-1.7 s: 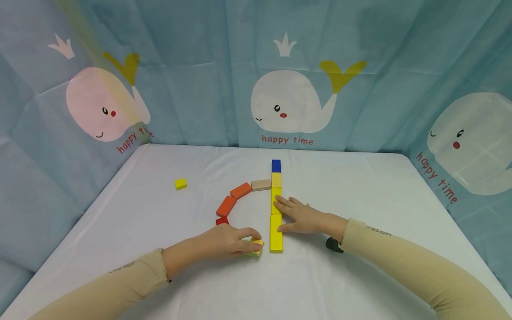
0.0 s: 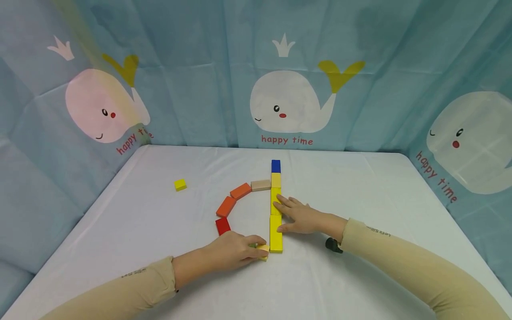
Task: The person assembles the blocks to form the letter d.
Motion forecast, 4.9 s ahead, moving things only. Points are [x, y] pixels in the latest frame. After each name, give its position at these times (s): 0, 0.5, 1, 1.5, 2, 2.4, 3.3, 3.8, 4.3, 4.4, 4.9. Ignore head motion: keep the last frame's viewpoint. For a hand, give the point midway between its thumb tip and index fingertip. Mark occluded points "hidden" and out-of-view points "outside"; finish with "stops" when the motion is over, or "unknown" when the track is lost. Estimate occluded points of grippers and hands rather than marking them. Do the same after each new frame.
small yellow square block: [181, 185] [181, 185] [181, 185] [181, 185] [182, 184] [184, 186] [199, 199] [219, 210] [238, 225] [241, 228] [264, 254]
left hand: [258, 261] [251, 254] [218, 217] [178, 191] [174, 189] [176, 190] [192, 205] [210, 218] [229, 233] [232, 236] [256, 260]

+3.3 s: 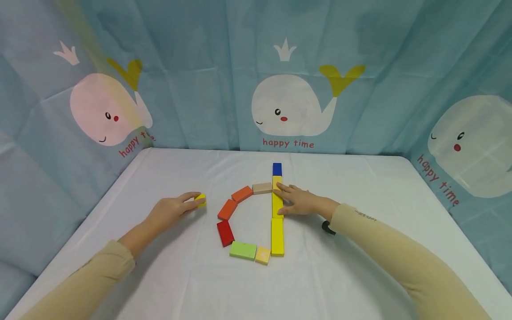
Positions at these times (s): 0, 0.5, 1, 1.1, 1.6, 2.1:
small yellow square block: [201, 201] [220, 212] [239, 227] [242, 230] [265, 256] hidden
left hand: [194, 208] [211, 220] [230, 236] [233, 239] [257, 263] unknown

